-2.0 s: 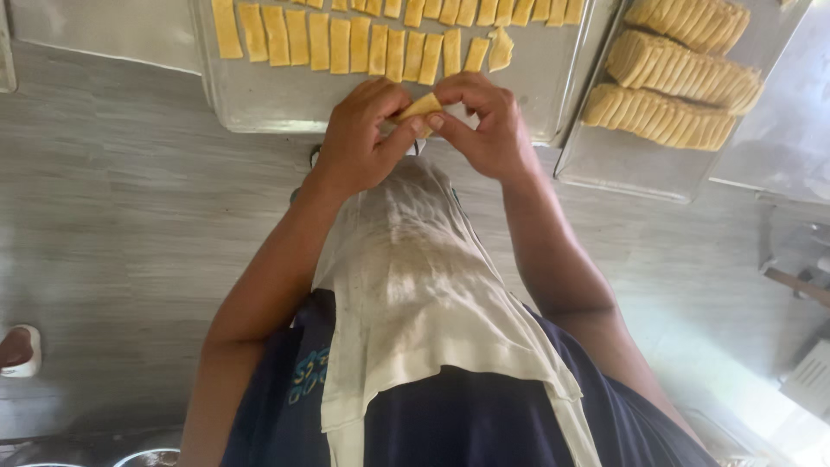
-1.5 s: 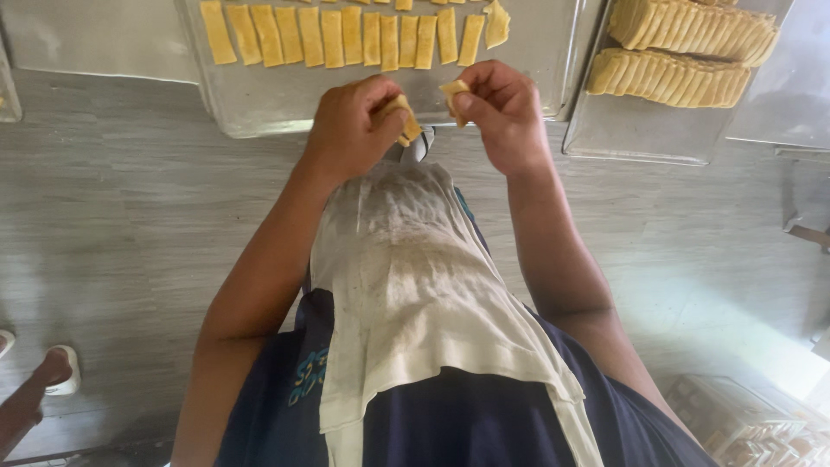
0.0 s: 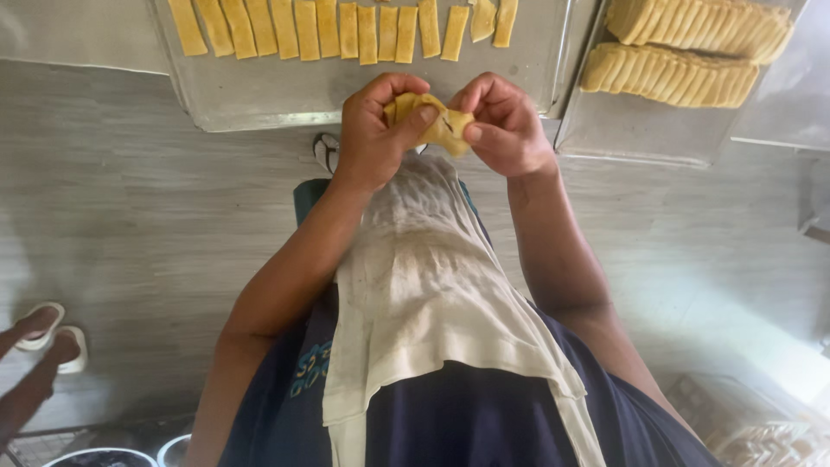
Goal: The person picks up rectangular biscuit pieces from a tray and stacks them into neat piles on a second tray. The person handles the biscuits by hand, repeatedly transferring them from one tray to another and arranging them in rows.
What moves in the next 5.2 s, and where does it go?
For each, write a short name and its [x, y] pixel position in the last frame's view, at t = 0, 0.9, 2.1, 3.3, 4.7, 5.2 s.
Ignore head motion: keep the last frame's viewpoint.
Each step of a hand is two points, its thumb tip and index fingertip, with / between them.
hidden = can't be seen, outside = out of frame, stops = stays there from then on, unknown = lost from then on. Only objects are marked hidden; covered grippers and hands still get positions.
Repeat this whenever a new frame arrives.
small stack of biscuit strips: [418, 117] [359, 88] [420, 84] hidden hidden hidden
yellow biscuit strip: hidden [479, 121] [560, 46] stops
yellow biscuit strip: hidden hidden [523, 155] [583, 53] stops
yellow biscuit strip: hidden hidden hidden [232, 75] [226, 125] [226, 125]
yellow biscuit strip: hidden hidden hidden [397, 70] hidden [260, 133]
left hand: [432, 108]/[427, 90] [377, 99]/[367, 66] [419, 71]/[417, 58] [248, 69]/[240, 51] [308, 97]/[303, 81] [339, 121]/[331, 102]
right hand: [469, 127]/[467, 105] [475, 128]/[473, 103] [527, 152]/[527, 147] [434, 79]/[440, 70] unknown

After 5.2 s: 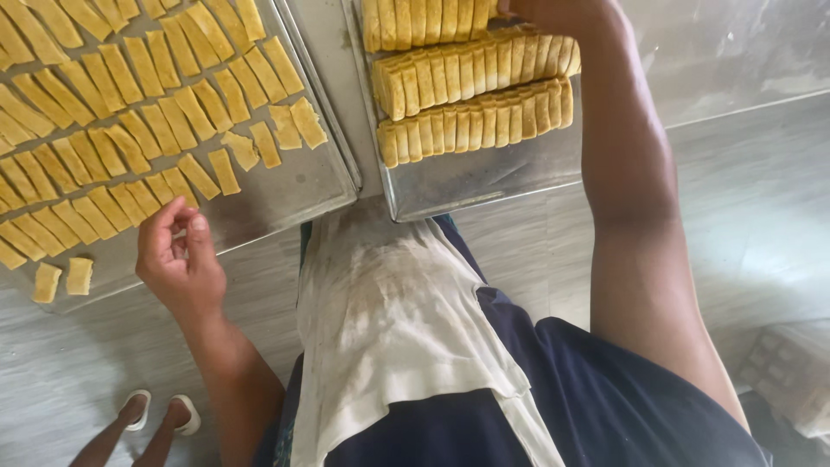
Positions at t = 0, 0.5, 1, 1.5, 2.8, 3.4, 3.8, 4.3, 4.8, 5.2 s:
small stack of biscuit strips: hidden hidden [269, 168] [220, 125] [196, 139] [224, 145] [256, 162] [284, 169] [282, 131] hidden
yellow biscuit strip: hidden hidden hidden hidden [279, 160] hidden hidden hidden [150, 204] [150, 204]
yellow biscuit strip: hidden hidden hidden hidden hidden [261, 177] [236, 181] [204, 187] [171, 193] [171, 193]
left hand: [197, 213]/[185, 200] [221, 225]/[205, 210] [249, 199]/[209, 150] [221, 142]/[225, 113] [204, 152]/[217, 139] [223, 149]/[242, 140] [240, 167]/[264, 147] [278, 164]/[294, 160] [260, 122]/[276, 100] [296, 153]/[290, 126]

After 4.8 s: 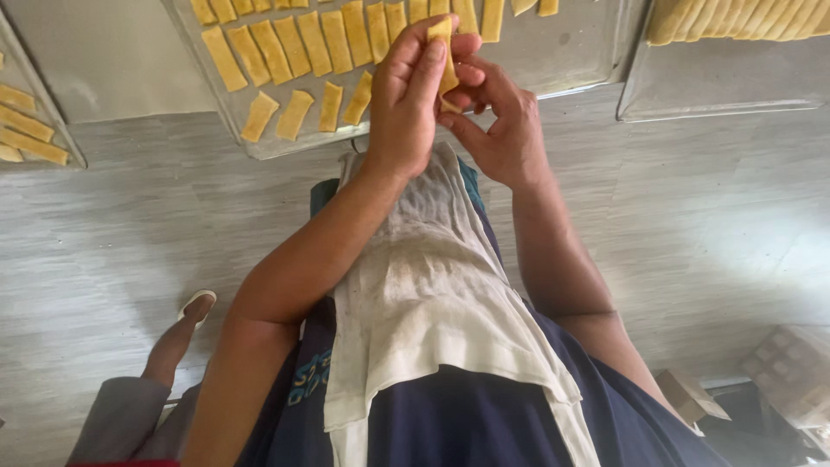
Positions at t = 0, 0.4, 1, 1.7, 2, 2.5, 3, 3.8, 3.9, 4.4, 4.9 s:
yellow biscuit strip: hidden [445, 80] [441, 41] hidden hidden hidden hidden outside stops
yellow biscuit strip: hidden [463, 80] [462, 61] hidden hidden hidden hidden outside stops
yellow biscuit strip: hidden hidden hidden [314, 141] [314, 141] [339, 170] [367, 152] [540, 43] [587, 5] [598, 50] [598, 50]
left hand: [431, 41]/[450, 19] [441, 87]/[445, 54] [429, 57]/[408, 34] [274, 259]/[271, 257] [294, 268]/[287, 266] [297, 300]/[289, 294] [333, 260]/[327, 253] [330, 154]/[321, 138] [352, 140]/[346, 124] [359, 94]/[356, 78] [372, 107]/[366, 85]
right hand: [447, 116]/[459, 71] [469, 86]/[484, 54] [461, 59]/[469, 30] [364, 165]/[362, 154] [364, 139]/[361, 129] [365, 133]/[364, 129] [356, 189]/[350, 185] [551, 6]/outside outside outside outside

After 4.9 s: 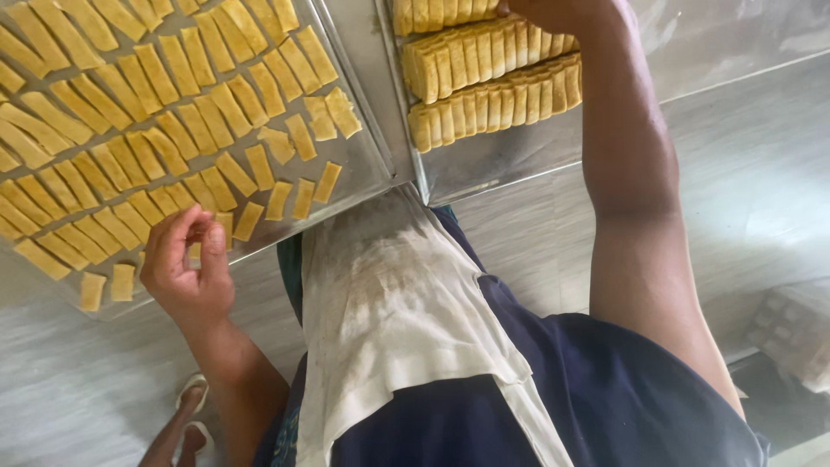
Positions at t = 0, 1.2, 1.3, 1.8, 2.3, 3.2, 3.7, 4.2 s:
metal baking tray with rows of biscuit strips: [169, 117] [169, 117] [169, 117] [169, 117] [169, 117] [183, 136] [279, 73] [224, 87]
yellow biscuit strip: [92, 291] [92, 291] [92, 291] [92, 291] [92, 291] [118, 289] [203, 227] [180, 254]
yellow biscuit strip: [123, 282] [123, 282] [123, 282] [123, 282] [123, 282] [169, 258] [245, 213] [226, 234]
yellow biscuit strip: [154, 152] [154, 152] [154, 152] [154, 152] [154, 152] [249, 206] [304, 184] [285, 203]
yellow biscuit strip: [239, 215] [239, 215] [239, 215] [239, 215] [239, 215] [264, 204] [323, 177] [305, 191]
yellow biscuit strip: [265, 194] [265, 194] [265, 194] [265, 194] [265, 194] [291, 194] [346, 165] [324, 176]
yellow biscuit strip: [295, 179] [295, 179] [295, 179] [295, 179] [295, 179] [346, 164] [371, 156] [346, 168]
yellow biscuit strip: [248, 221] [248, 221] [248, 221] [248, 221] [248, 221] [330, 182] [359, 168] [337, 176]
yellow biscuit strip: [278, 201] [278, 201] [278, 201] [278, 201] [278, 201] [357, 166] [388, 153] [365, 157]
yellow biscuit strip: [303, 198] [303, 198] [303, 198] [303, 198] [303, 198] [377, 167] [405, 155] [382, 157]
yellow biscuit strip: [327, 182] [327, 182] [327, 182] [327, 182] [327, 182] [391, 154] [414, 144] [391, 143]
small stack of biscuit strips: hidden [372, 142] [357, 140] [383, 144] [362, 172] hidden hidden hidden
yellow biscuit strip: hidden [398, 144] [403, 149] [380, 115] [380, 115] [438, 116] [469, 117] [441, 115]
yellow biscuit strip: hidden hidden hidden hidden hidden [205, 188] [246, 175] [225, 206]
left hand: [214, 228]/[198, 211] [378, 156]/[370, 124] [368, 156]/[360, 126] [390, 155]/[389, 127] [359, 167]/[370, 146] [173, 212]/[166, 187] [212, 193]/[211, 175] [181, 217]/[195, 201]
right hand: [504, 2]/[507, 6] [403, 156]/[410, 137] [413, 149]/[418, 132] [402, 147]/[399, 123] [373, 169]/[375, 157] [448, 111]/[448, 83] [521, 60]/[525, 50] [500, 31]/[492, 37]

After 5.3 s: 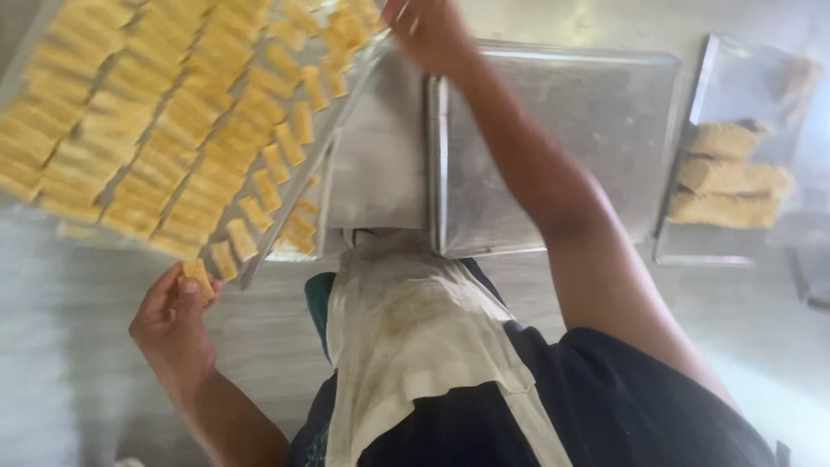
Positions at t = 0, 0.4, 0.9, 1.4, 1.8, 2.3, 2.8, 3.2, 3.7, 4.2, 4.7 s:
metal baking tray with rows of biscuit strips: [182, 117] [61, 242] stops
yellow biscuit strip: [157, 310] [21, 342] stops
yellow biscuit strip: [185, 281] [48, 300] stops
yellow biscuit strip: [197, 266] [67, 279] stops
yellow biscuit strip: [209, 248] [74, 255] stops
yellow biscuit strip: [217, 233] [52, 237] stops
yellow biscuit strip: [230, 218] [62, 215] stops
yellow biscuit strip: [252, 201] [72, 189] stops
yellow biscuit strip: [257, 174] [75, 151] stops
yellow biscuit strip: [279, 166] [98, 137] stops
yellow biscuit strip: [339, 115] [219, 72] [219, 72] hidden hidden hidden hidden hidden hidden hidden hidden
yellow biscuit strip: [353, 105] [223, 53] hidden hidden hidden hidden hidden hidden hidden hidden hidden
yellow biscuit strip: [197, 278] [354, 167] [286, 84] [285, 110] stops
yellow biscuit strip: hidden hidden [302, 78] [297, 103] stops
small stack of biscuit strips: hidden hidden hidden hidden hidden hidden [654, 100] [482, 151] [340, 157] [296, 144] [321, 124]
yellow biscuit strip: hidden hidden hidden hidden hidden hidden hidden hidden [365, 172] [305, 95] [318, 96]
left hand: [195, 278]/[186, 261] [353, 166]/[352, 148] [271, 62]/[270, 44] [293, 78]/[288, 70] [321, 95]/[328, 55] [409, 140]/[408, 112] [469, 169]/[471, 147] [472, 159]/[467, 128] [345, 160]/[344, 141] [295, 146]/[291, 119] [315, 127]/[318, 104]
right hand: [393, 55]/[384, 46] [361, 153]/[360, 140] [301, 64]/[300, 51] [361, 80]/[361, 23] [461, 127]/[472, 86] unknown

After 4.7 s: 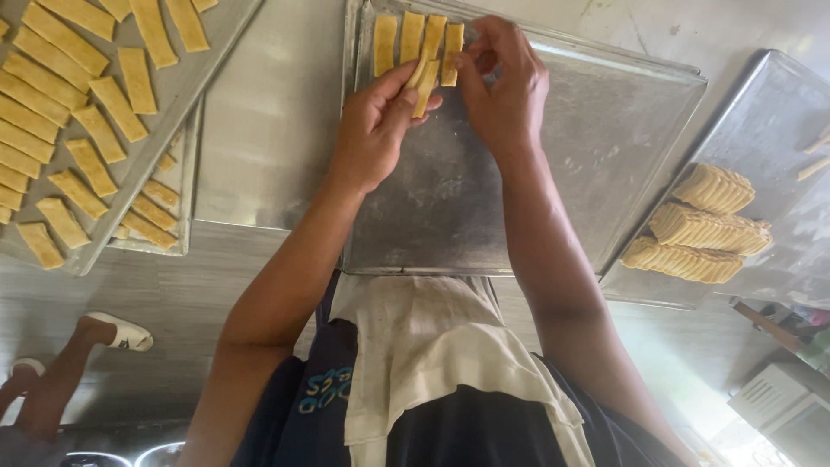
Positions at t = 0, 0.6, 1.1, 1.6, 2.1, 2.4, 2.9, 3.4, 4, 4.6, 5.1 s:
small stack of biscuit strips: [423, 86] [455, 98] hidden hidden hidden hidden hidden hidden hidden hidden hidden
small stack of biscuit strips: hidden hidden hidden hidden [707, 246] [757, 265] [678, 257] [508, 179] [446, 118] [474, 103] [452, 91]
yellow biscuit strip: hidden hidden hidden hidden hidden hidden hidden hidden [496, 111] [497, 60] [497, 60]
yellow biscuit strip: hidden hidden hidden hidden hidden hidden hidden hidden hidden [506, 84] [479, 55]
left hand: [417, 89]/[426, 60] [451, 115]/[457, 75] [450, 97]/[445, 89] [455, 157]/[454, 147] [561, 237]/[571, 222] [562, 247]/[573, 231] [602, 271]/[626, 239] [511, 194]/[513, 163] [450, 130]/[449, 96] [482, 121]/[484, 93] [458, 104]/[461, 77]
right hand: [459, 60]/[470, 32] [474, 84]/[479, 61] [555, 100]/[571, 82] [707, 250]/[714, 231] [696, 261]/[708, 249] [736, 271]/[762, 263] [653, 266]/[686, 245] [521, 187]/[541, 168] [506, 103]/[514, 97] [508, 84]/[520, 61] [491, 125]/[505, 121]

